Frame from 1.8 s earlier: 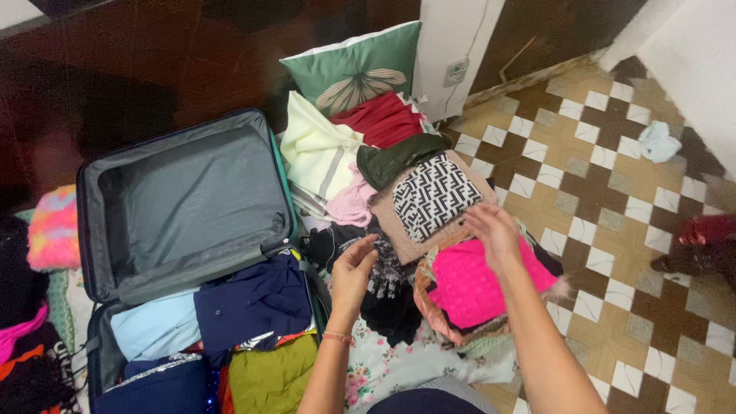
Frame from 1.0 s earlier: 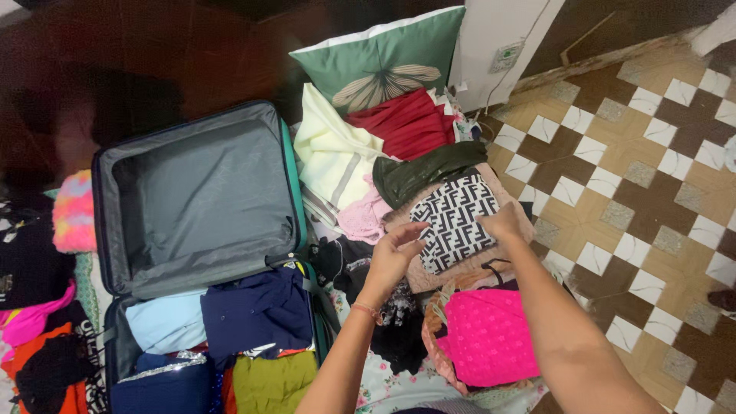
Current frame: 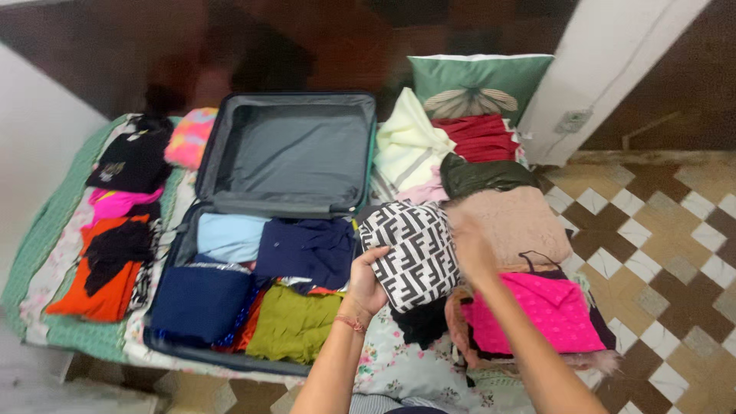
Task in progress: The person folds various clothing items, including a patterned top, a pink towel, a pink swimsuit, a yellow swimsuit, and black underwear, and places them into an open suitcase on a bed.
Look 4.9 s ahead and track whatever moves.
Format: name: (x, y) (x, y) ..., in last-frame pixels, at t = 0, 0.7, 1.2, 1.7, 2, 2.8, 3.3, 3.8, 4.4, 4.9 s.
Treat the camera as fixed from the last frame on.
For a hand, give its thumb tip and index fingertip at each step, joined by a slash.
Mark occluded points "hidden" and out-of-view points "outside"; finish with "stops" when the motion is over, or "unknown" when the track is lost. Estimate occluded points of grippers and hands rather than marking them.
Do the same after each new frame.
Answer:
black-and-white patterned top: (411, 253) (304, 369) (236, 365) (200, 288) (193, 260) (200, 252) (207, 255) (219, 259) (199, 240) (199, 240)
left hand: (386, 249)/(401, 241) (247, 384)/(278, 373) (178, 379)/(204, 360) (154, 293)/(163, 277) (154, 266)/(166, 247) (192, 269)/(207, 238) (187, 276)/(219, 232) (214, 261)/(232, 237) (164, 253)/(156, 222) (174, 278)/(172, 249)
right hand: (449, 227)/(455, 207) (351, 332)/(326, 340) (262, 363)/(267, 340) (229, 287)/(235, 269) (218, 262)/(224, 246) (203, 270)/(200, 232) (216, 277)/(215, 233) (228, 263)/(213, 226) (176, 255)/(208, 238) (209, 286)/(240, 270)

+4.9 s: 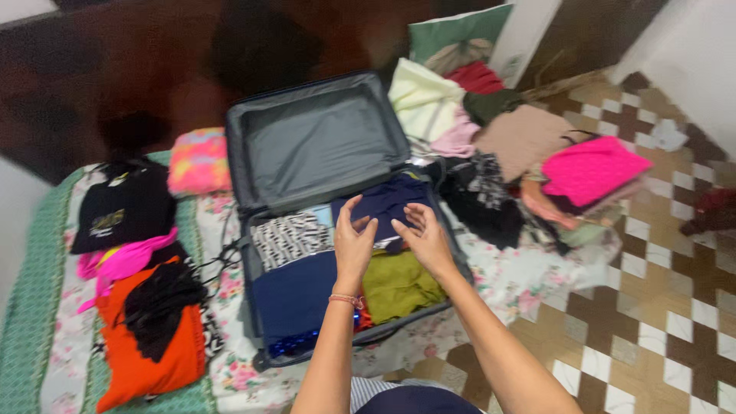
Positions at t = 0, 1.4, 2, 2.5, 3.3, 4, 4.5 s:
beige knit top: (523, 138) (523, 138) (518, 136) (522, 132) (550, 72) (524, 56) (467, 132)
left hand: (375, 221)/(358, 197) (532, 141)/(532, 138) (528, 157)/(528, 154) (554, 150)/(534, 142) (536, 50)/(547, 32) (487, 44)/(491, 15) (445, 109)/(453, 38)
right hand: (397, 224)/(409, 205) (595, 129)/(589, 133) (562, 141)/(565, 145) (557, 127)/(564, 126) (587, 28)/(575, 26) (605, 8)/(590, 12) (509, 147)/(499, 143)

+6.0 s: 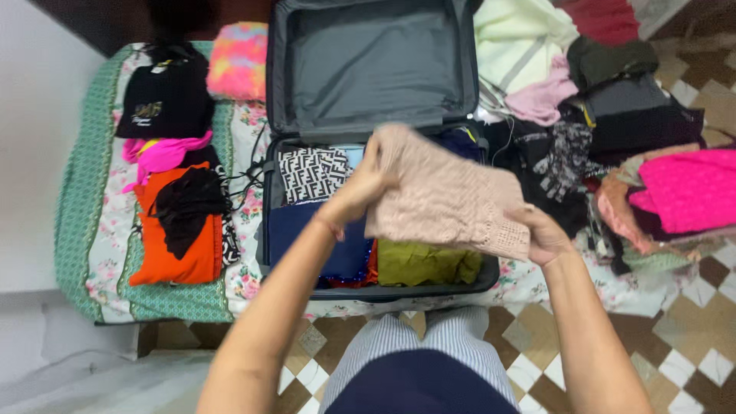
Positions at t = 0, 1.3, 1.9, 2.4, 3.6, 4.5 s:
beige knit top: (446, 201) (431, 250) (427, 262) (421, 249) stops
left hand: (399, 182)/(377, 131) (399, 279)/(402, 254) (415, 292)/(421, 250) (372, 253)/(365, 228) (322, 292)/(323, 235) (480, 281)/(478, 253)
right hand: (515, 205)/(493, 195) (468, 267)/(480, 242) (442, 291)/(439, 251) (401, 251)/(406, 229) (344, 288)/(326, 233) (581, 281)/(571, 252)

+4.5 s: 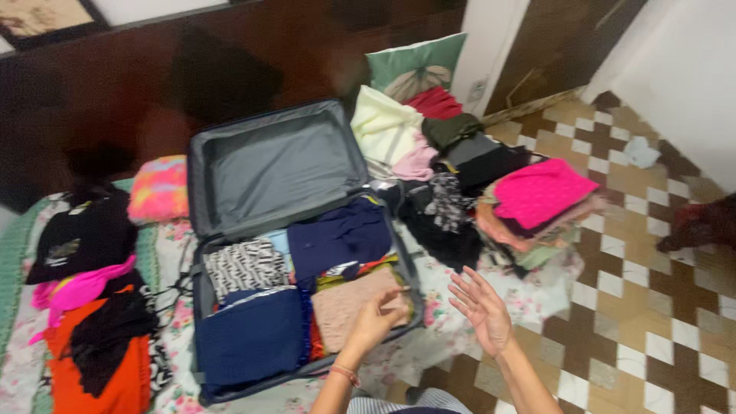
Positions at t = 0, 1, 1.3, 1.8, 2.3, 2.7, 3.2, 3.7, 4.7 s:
hot pink dotted garment: (541, 192) (541, 192) (541, 192) (541, 192) (538, 188) (526, 170) (472, 160) (507, 159) (426, 166)
left hand: (405, 310)/(400, 288) (467, 220)/(461, 209) (449, 191)/(444, 183) (477, 176)/(474, 170) (560, 208)/(555, 177) (536, 188)/(526, 169) (472, 163)/(470, 157) (496, 156)/(503, 152) (380, 180)/(379, 180)
right hand: (476, 287)/(467, 268) (569, 228)/(555, 223) (561, 194)/(550, 193) (574, 192)/(573, 191) (562, 205)/(565, 209) (543, 171)/(541, 173) (564, 206)/(572, 212) (551, 173)/(549, 177) (432, 154)/(426, 155)

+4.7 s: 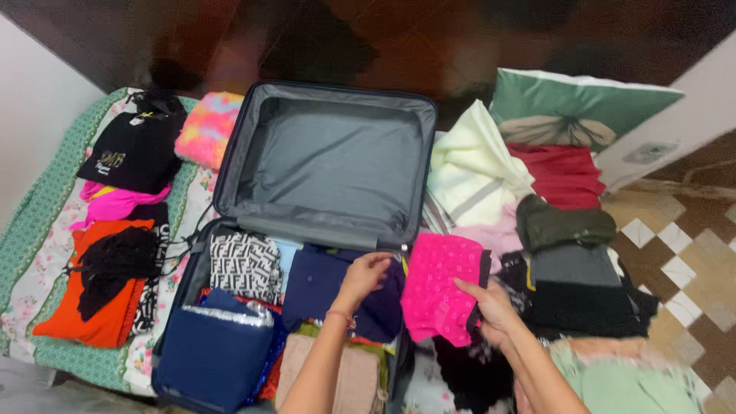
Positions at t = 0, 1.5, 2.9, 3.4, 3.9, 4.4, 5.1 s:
hot pink dotted garment: (444, 287) (361, 192) stops
light pink garment with ties: (495, 236) (495, 236) (472, 236) (497, 226) (525, 270) (478, 299) outside
left hand: (386, 263)/(388, 256) (390, 257)/(387, 247) (483, 273)/(471, 267) (476, 223)/(467, 223) (557, 271)/(556, 254) (568, 285)/(590, 246) (478, 351)/(488, 313)
right hand: (457, 284)/(452, 275) (435, 263)/(441, 241) (519, 308)/(532, 288) (532, 304)/(541, 286) (495, 293)/(537, 250) (468, 351)/(468, 328) outside

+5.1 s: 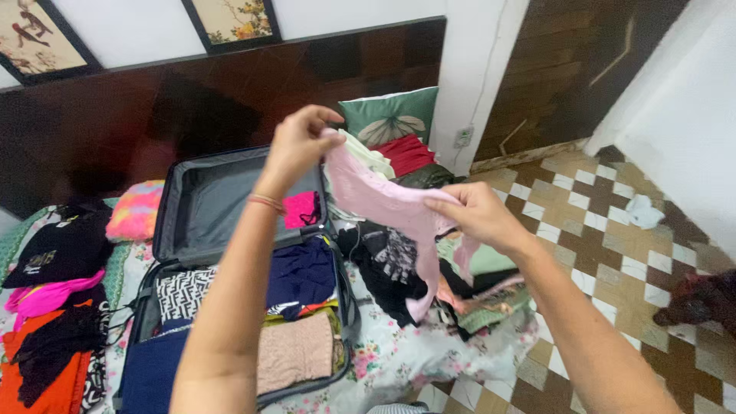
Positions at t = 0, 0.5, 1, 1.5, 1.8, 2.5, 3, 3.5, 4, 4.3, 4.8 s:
light pink garment with ties: (397, 207) (469, 300) (420, 315) (318, 324) (267, 312) (191, 204) (242, 260) (197, 218) (183, 232) (185, 226) (165, 224)
left hand: (340, 141)/(338, 122) (439, 302)/(423, 285) (384, 339)/(377, 339) (239, 322)/(243, 296) (190, 285)/(182, 273) (68, 167)/(74, 152) (175, 210)/(178, 212) (142, 210)/(148, 206) (121, 207)/(126, 201) (117, 213)/(134, 192) (182, 204)/(203, 197)
right hand: (429, 203)/(425, 207) (453, 247)/(452, 262) (446, 263)/(449, 268) (380, 313)/(381, 288) (330, 277)/(332, 266) (226, 170)/(224, 154) (284, 224)/(275, 225) (250, 225)/(255, 221) (224, 196)/(230, 199) (217, 187)/(231, 192) (156, 216)/(168, 211)

